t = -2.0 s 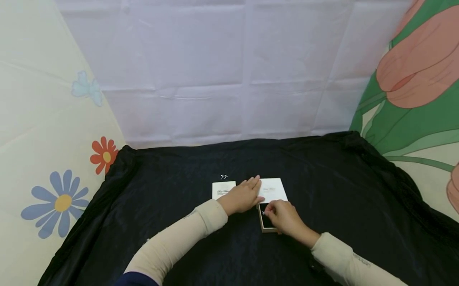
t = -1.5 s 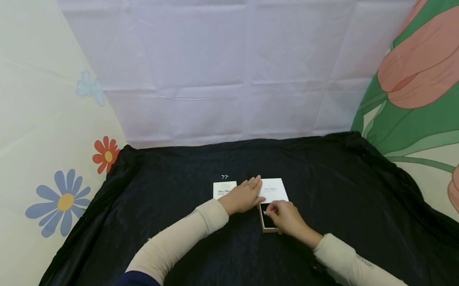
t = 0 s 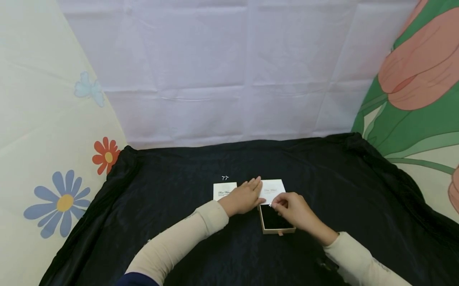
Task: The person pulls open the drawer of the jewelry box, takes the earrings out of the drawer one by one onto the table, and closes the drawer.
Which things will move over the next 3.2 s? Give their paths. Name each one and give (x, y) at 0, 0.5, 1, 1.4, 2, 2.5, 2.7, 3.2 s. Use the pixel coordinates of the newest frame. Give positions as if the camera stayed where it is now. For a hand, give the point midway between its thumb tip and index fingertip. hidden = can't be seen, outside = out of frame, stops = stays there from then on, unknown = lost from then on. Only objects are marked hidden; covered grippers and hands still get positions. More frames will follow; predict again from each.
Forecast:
small silver earring: (271, 206) (277, 197) (276, 183) (269, 172) (265, 169) (262, 171) (260, 173) hidden
right hand: (275, 208) (282, 199) (281, 184) (275, 174) (271, 171) (266, 174) (266, 176) unknown

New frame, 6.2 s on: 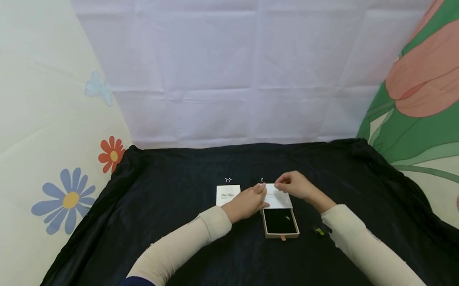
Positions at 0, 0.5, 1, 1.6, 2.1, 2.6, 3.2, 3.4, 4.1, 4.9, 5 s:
right hand: (279, 187) (290, 215) (294, 224) (294, 226) (294, 227) (294, 224) (294, 226) (294, 227) (293, 222) (295, 222) unknown

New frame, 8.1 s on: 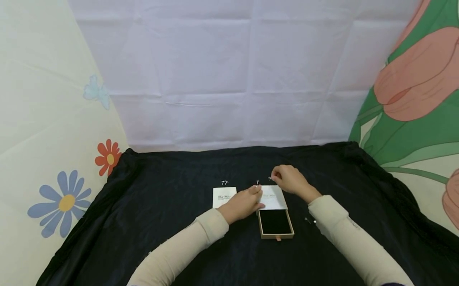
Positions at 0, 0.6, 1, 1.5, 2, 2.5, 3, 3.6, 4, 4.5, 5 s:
small silver earring: (270, 178) (263, 177) stops
left hand: (266, 201) (266, 201) (266, 200) (266, 200) (266, 200) (266, 201) (257, 200) (219, 175) (227, 185) (260, 198) (262, 199)
right hand: (275, 180) (269, 179) (269, 182) (269, 182) (268, 181) (280, 178) (275, 192) (299, 173) (290, 210) (282, 248) (285, 244)

